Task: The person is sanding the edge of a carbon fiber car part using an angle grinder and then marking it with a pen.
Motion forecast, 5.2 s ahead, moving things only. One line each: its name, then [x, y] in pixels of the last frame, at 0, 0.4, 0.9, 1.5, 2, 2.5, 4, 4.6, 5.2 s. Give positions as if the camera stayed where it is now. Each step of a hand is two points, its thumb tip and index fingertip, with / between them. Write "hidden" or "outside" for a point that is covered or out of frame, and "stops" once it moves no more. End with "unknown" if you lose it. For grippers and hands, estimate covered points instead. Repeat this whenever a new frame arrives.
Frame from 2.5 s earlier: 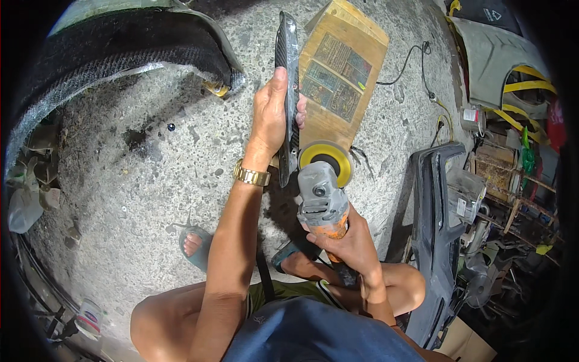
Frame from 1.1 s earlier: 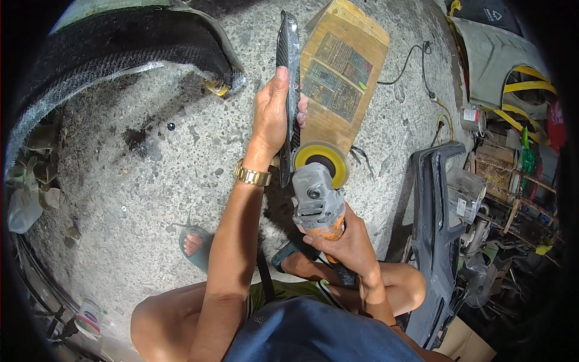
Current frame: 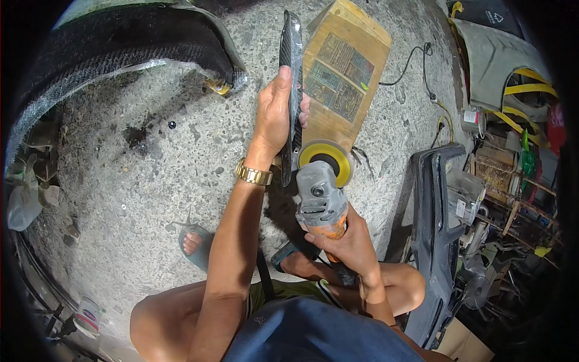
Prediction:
orange angle grinder: [327, 217] [325, 218] [331, 217] [327, 221] [325, 222] [328, 219] [325, 217] [329, 217] [343, 216]
right hand: [308, 236]/[323, 205] [307, 236]/[324, 206] [311, 235]/[326, 206] [309, 240]/[325, 207] [307, 241]/[324, 208] [311, 238]/[325, 205] [308, 236]/[321, 203] [309, 236]/[323, 204] [324, 235]/[332, 207]

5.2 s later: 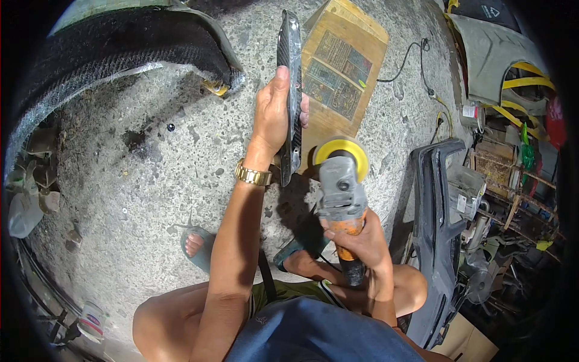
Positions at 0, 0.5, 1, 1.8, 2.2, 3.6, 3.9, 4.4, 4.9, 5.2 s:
narrow carbon fiber trim piece: [291, 98] [269, 93] [262, 94] [268, 92] [279, 94] [285, 93] stops
orange angle grinder: [345, 214] [368, 215] [354, 217] [351, 216] [326, 226] [322, 219] stops
left hand: [278, 66]/[302, 88] [237, 67]/[292, 75] [221, 70]/[280, 70] [233, 64]/[285, 70] [254, 61]/[294, 73] [266, 61]/[297, 76] stops
right hand: [326, 233]/[333, 205] [354, 224]/[355, 211] [340, 227]/[340, 212] [336, 228]/[338, 210] [313, 243]/[320, 209] [309, 235]/[317, 204] stops

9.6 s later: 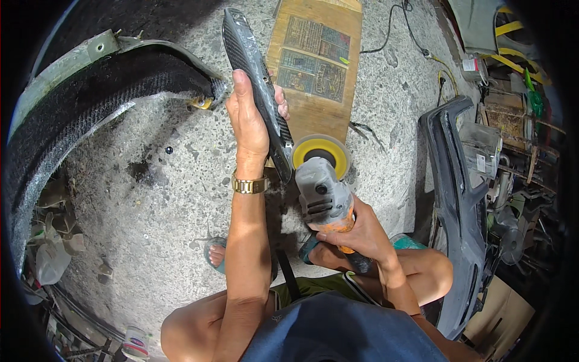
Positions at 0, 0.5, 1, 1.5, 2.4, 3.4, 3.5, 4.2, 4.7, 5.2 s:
narrow carbon fiber trim piece: [261, 94] [260, 95] [259, 95] [260, 94] [259, 95] [296, 97] stops
orange angle grinder: [330, 214] [328, 213] [330, 214] [331, 213] [349, 211] [455, 182] [453, 182] [407, 149] [423, 168] [401, 165]
left hand: [230, 69]/[272, 74] [230, 70]/[272, 75] [230, 70]/[272, 74] [230, 70]/[272, 74] [228, 72]/[272, 74] [303, 81]/[274, 57] [320, 89]/[301, 66] [378, 201]/[386, 179] [396, 211]/[391, 180] [381, 196]/[374, 174]
right hand: [320, 234]/[327, 197] [319, 233]/[326, 196] [321, 233]/[326, 197] [322, 233]/[327, 196] [335, 232]/[337, 199] [442, 178]/[431, 153] [441, 177]/[430, 155] [408, 130]/[393, 127] [423, 152]/[406, 146] [395, 153]/[389, 152]

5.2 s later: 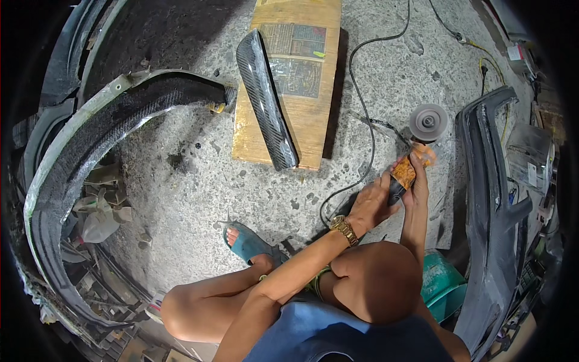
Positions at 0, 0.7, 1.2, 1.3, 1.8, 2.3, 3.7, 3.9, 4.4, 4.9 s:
narrow carbon fiber trim piece: [265, 100] [265, 100] [265, 100] [262, 102] [269, 98] [270, 99] [237, 126] [235, 130] [233, 133] [229, 138]
orange angle grinder: [409, 166] [419, 141] [416, 149] stops
thin pen-like metal file: [372, 127] [372, 127] [372, 127] [372, 127] [360, 134] [349, 141] [317, 166] [311, 164] [293, 167] [289, 163]
left hand: [394, 202]/[387, 175] [317, 181]/[318, 173] [248, 89]/[223, 82] [257, 89]/[227, 84] [272, 78]/[249, 66] [279, 65]/[261, 58] [203, 82]/[214, 84] [199, 85]/[213, 88] [195, 93]/[196, 90] [188, 99]/[171, 96]
right hand: [412, 152]/[407, 151] [420, 129]/[406, 127] [405, 152]/[411, 149] [407, 153]/[416, 151] [356, 122]/[354, 113] [352, 145]/[346, 136] [326, 176]/[318, 171] [323, 172]/[312, 160] [310, 178]/[298, 163] [310, 182]/[299, 166]

